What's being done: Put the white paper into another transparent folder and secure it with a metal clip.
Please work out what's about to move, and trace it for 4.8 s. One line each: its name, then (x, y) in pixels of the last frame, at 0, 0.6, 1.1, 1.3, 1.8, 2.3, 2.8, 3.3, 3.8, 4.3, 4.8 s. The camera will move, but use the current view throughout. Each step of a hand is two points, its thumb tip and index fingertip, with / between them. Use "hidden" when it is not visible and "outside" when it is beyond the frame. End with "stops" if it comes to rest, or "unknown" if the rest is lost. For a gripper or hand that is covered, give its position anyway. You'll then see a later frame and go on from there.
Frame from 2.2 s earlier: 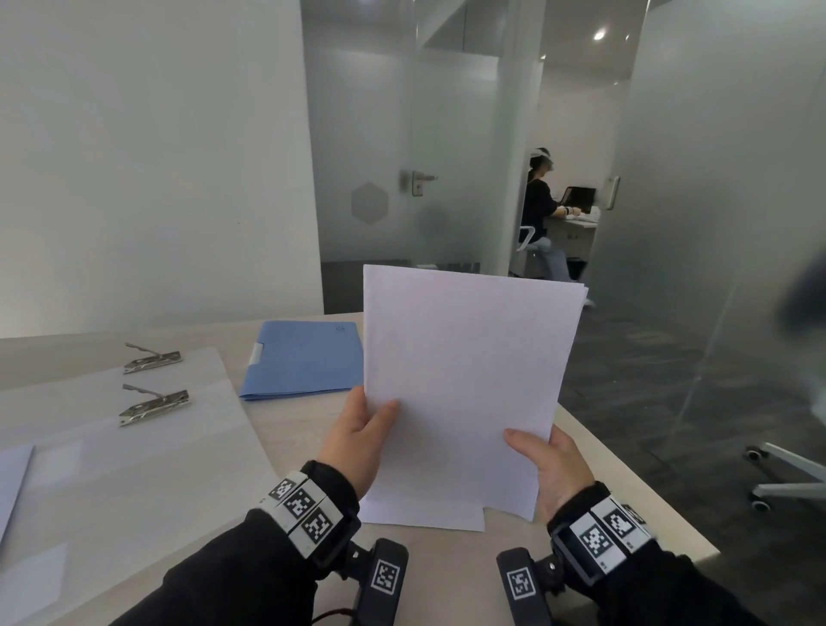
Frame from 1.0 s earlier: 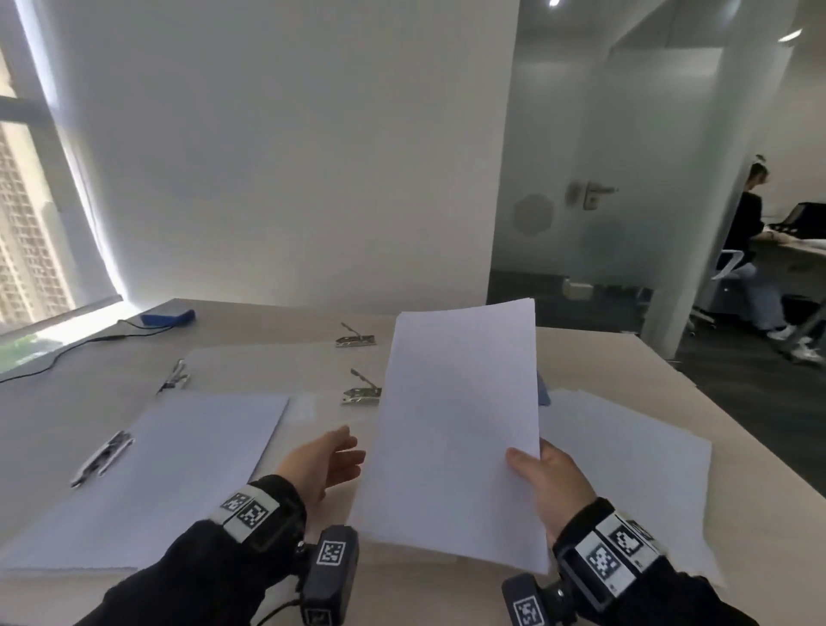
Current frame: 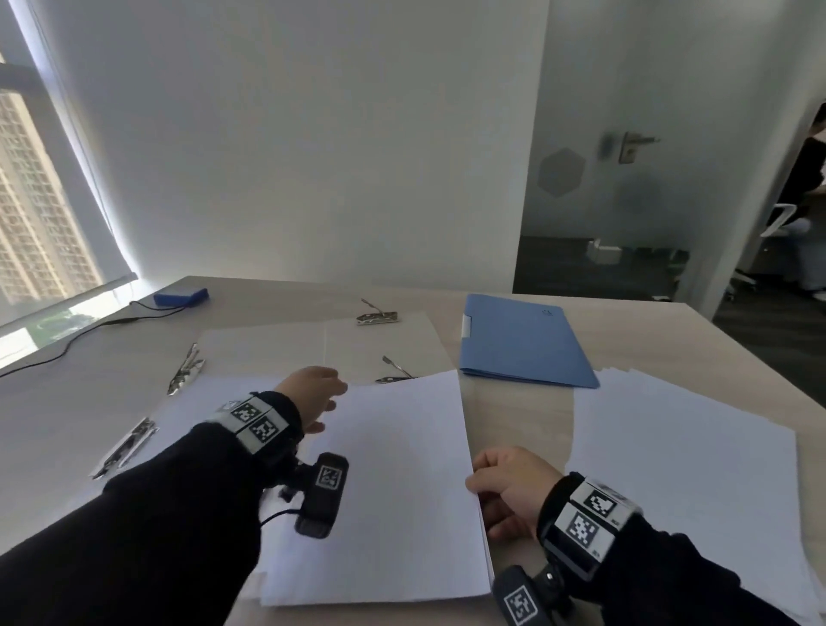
stack of white paper: (385, 488) (427, 510) (401, 449) (403, 385) (402, 394) (385, 500) (391, 483) (391, 481) (378, 483) (375, 489) (379, 493)
left hand: (342, 389)/(340, 380) (425, 380)/(447, 365) (336, 411)/(332, 407) (328, 376)/(343, 365) (327, 376)/(342, 371) (301, 473)/(300, 460) (318, 455)/(313, 451) (314, 424)/(318, 424) (308, 430)/(316, 425) (308, 427)/(318, 418) (311, 427)/(320, 417)
right hand: (469, 488)/(468, 484) (483, 513)/(466, 499) (486, 477)/(471, 453) (486, 419)/(472, 403) (467, 402)/(456, 382) (468, 473)/(465, 470) (473, 451)/(470, 447) (468, 428)/(472, 432) (455, 364)/(457, 374) (396, 382)/(381, 360) (395, 397)/(374, 370)

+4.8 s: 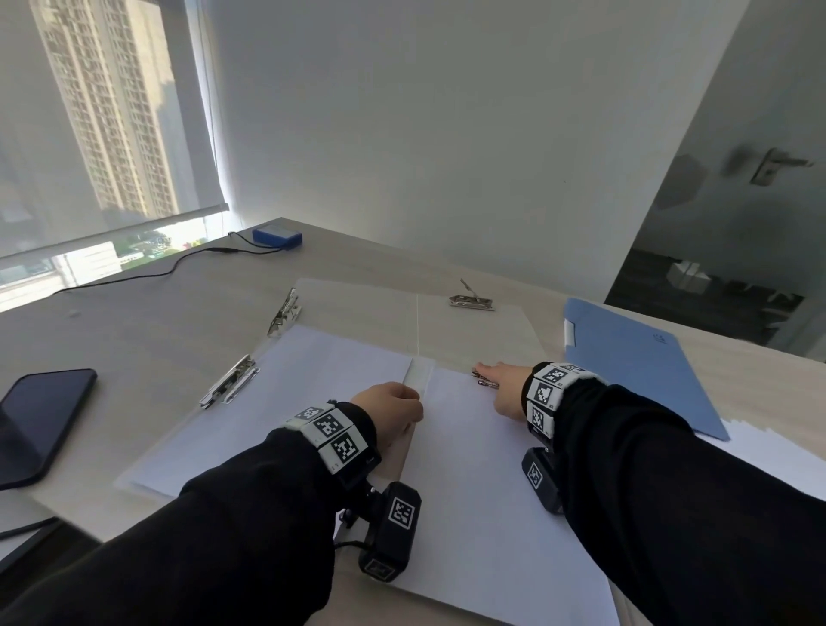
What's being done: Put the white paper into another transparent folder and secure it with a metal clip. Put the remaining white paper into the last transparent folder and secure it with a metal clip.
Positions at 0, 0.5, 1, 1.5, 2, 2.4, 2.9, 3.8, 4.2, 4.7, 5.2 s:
stack of white paper: (480, 497) (493, 494) (502, 486) (594, 442) (762, 445) (738, 474) hidden hidden hidden hidden hidden
transparent folder with metal clips: (395, 462) (395, 462) (414, 472) (512, 453) (672, 412) (775, 432) (756, 434) (776, 399) stops
stack of white paper: (781, 454) (781, 454) (781, 454) (781, 454) (781, 454) (781, 454) (781, 454) (781, 454) outside outside outside
left hand: (417, 408)/(423, 398) (418, 412)/(420, 400) (418, 415)/(426, 417) (485, 393)/(504, 388) (531, 403)/(528, 422) (631, 440)/(624, 379) (588, 414)/(589, 426) (616, 401)/(618, 398) (779, 542)/(734, 499) (798, 595)/(756, 521) (804, 595)/(771, 534)
right hand: (501, 396)/(476, 360) (605, 443)/(592, 434) (605, 489)/(582, 498) (694, 512)/(665, 483) outside (800, 519)/(781, 492) (800, 492)/(775, 485) outside outside outside outside

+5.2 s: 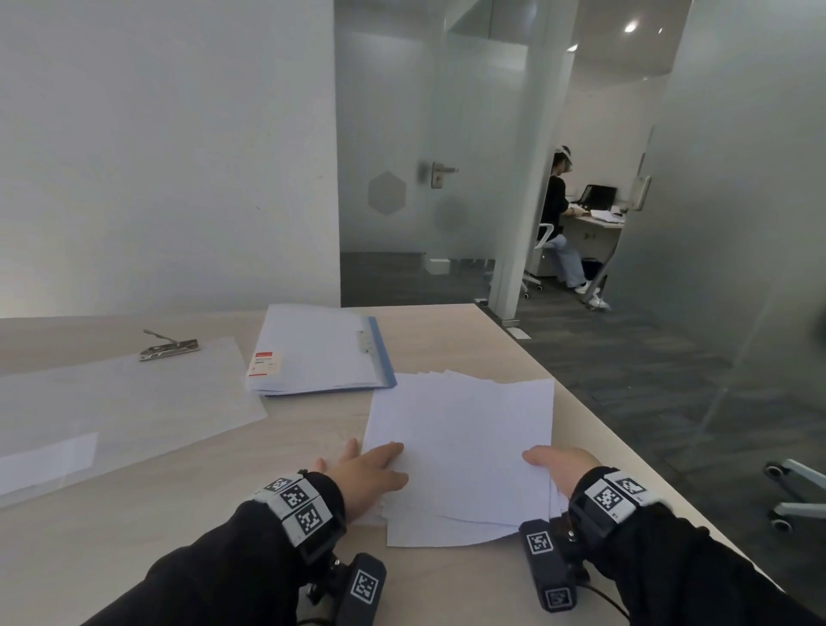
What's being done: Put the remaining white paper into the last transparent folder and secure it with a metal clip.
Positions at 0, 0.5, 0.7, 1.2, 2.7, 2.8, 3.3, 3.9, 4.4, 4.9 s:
transparent folder with metal clips: (110, 416) (110, 416) (110, 416) (110, 416) outside outside outside stops
stack of white paper: (467, 452) (508, 436) (500, 397) (505, 396) (246, 387) (226, 389) (110, 422) outside outside outside
left hand: (404, 478)/(401, 444) (399, 460)/(389, 441) (396, 395)/(380, 386) (397, 398)/(418, 371) (38, 497)/(60, 484) (52, 499)/(70, 484) outside outside outside outside
right hand: (522, 458)/(527, 474) (568, 454)/(562, 463) (558, 427)/(544, 428) (545, 415)/(537, 406) (319, 423)/(302, 418) (294, 424)/(279, 420) (174, 452)/(160, 452) (44, 524)/(14, 529) (68, 515)/(59, 511) (77, 509)/(67, 510)

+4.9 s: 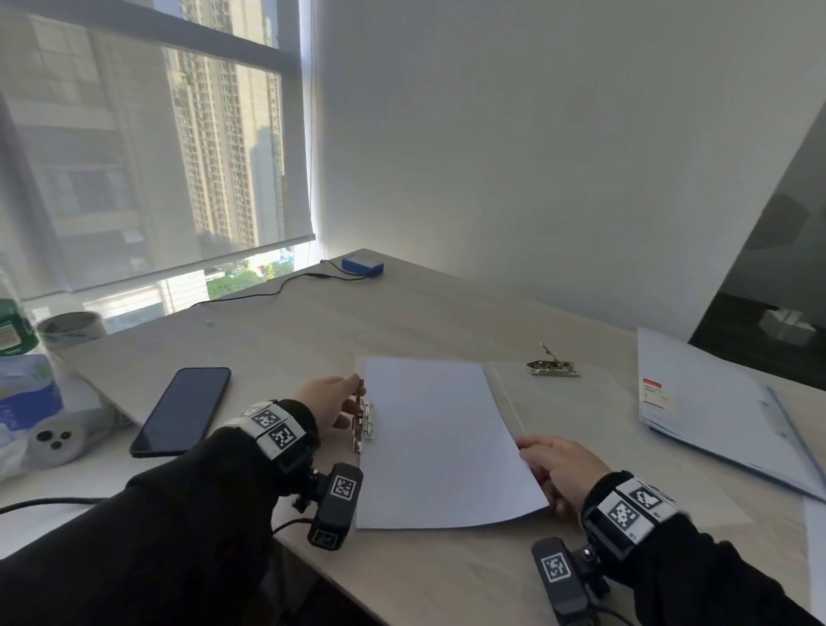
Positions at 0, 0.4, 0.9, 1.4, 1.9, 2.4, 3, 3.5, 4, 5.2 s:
stack of white paper: (439, 443) (437, 443) (440, 443) (431, 437) (364, 409) stops
stack of white paper: (817, 555) (817, 555) (817, 555) (817, 555) (817, 555) (817, 555) outside outside outside outside
left hand: (356, 374)/(365, 396) (366, 425)/(351, 401) (369, 442)/(348, 412) (358, 409)/(345, 397) (523, 485)/(527, 493) outside outside outside outside outside
right hand: (525, 455)/(510, 448) (520, 450)/(508, 446) (520, 450)/(509, 446) (514, 460)/(505, 454) (565, 500)/(553, 484) outside outside unknown

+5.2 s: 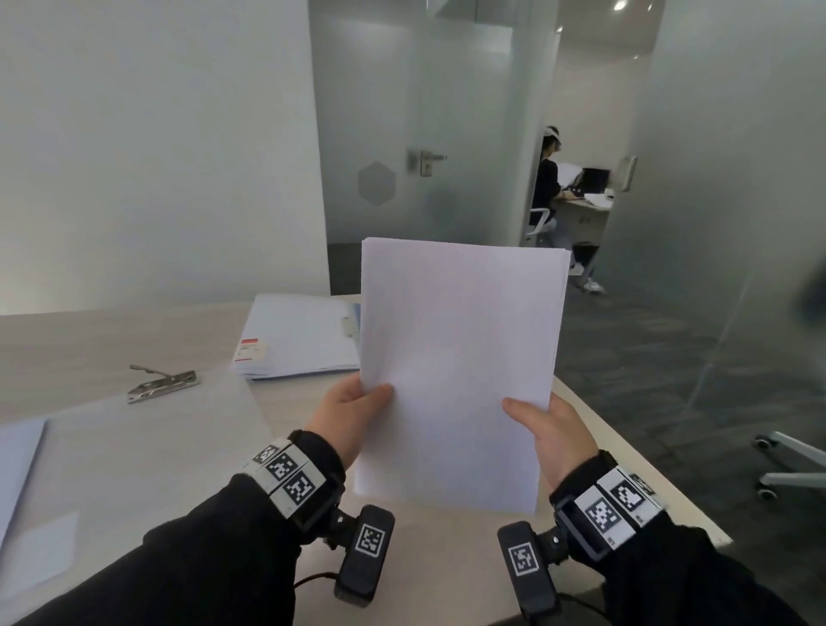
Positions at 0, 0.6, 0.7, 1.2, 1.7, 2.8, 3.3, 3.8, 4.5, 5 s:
stack of white paper: (457, 374) (197, 457) (171, 473) (95, 559) (72, 573) (114, 556) (102, 556) (98, 560) (81, 564) (63, 568)
left hand: (387, 389)/(402, 385) (121, 472)/(128, 466) (87, 498)/(94, 490) (7, 568)/(3, 545) outside/(12, 546) (14, 547)/outside (33, 512)/(13, 534) (21, 524)/(14, 533) (9, 528)/(23, 522) (5, 536)/(22, 526)
right hand: (504, 403)/(493, 392) (273, 453)/(259, 457) (244, 454)/(234, 465) (166, 397)/(153, 402) (159, 408)/(169, 387) (237, 423)/(244, 421) (234, 421)/(234, 422) (233, 419)/(233, 420) (193, 385)/(207, 380) (139, 421)/(146, 412)

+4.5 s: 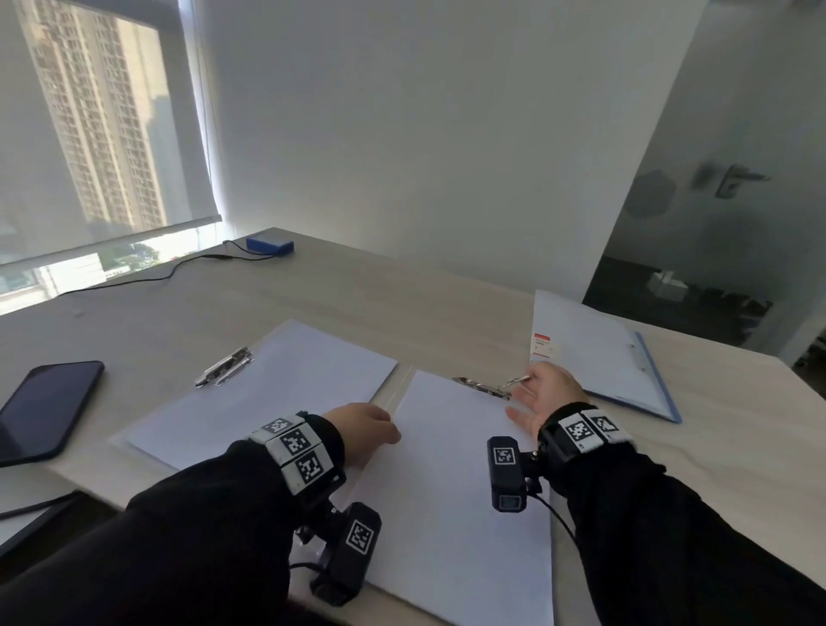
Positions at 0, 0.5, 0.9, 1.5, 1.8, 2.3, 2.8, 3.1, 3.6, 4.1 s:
transparent folder with metal clips: (368, 439) (368, 439) (368, 439) (368, 439) (368, 439) (391, 434) (541, 368) (531, 393) (598, 420) (585, 389)
stack of white paper: (271, 390) (271, 390) (271, 390) (271, 390) (271, 390) (271, 390) (451, 338) (441, 345) hidden hidden
stack of white paper: (458, 497) (444, 492) (447, 496) (465, 504) (465, 504) (500, 479) (672, 404) (672, 442) hidden hidden
left hand: (399, 430)/(394, 426) (394, 434)/(391, 428) (392, 434)/(391, 424) (394, 435)/(393, 423) (394, 433)/(391, 429) (410, 416)/(416, 420) (454, 399)/(469, 448) (475, 413)/(474, 408) (514, 427)/(527, 428) (520, 398)/(525, 393)
right hand: (522, 369)/(521, 366) (465, 379)/(461, 370) (464, 396)/(461, 369) (566, 440)/(556, 433) (583, 447)/(575, 450) (565, 502)/(548, 476) (735, 450)/(716, 418) (739, 485)/(716, 453) (707, 474)/(689, 461) (727, 455)/(687, 440)

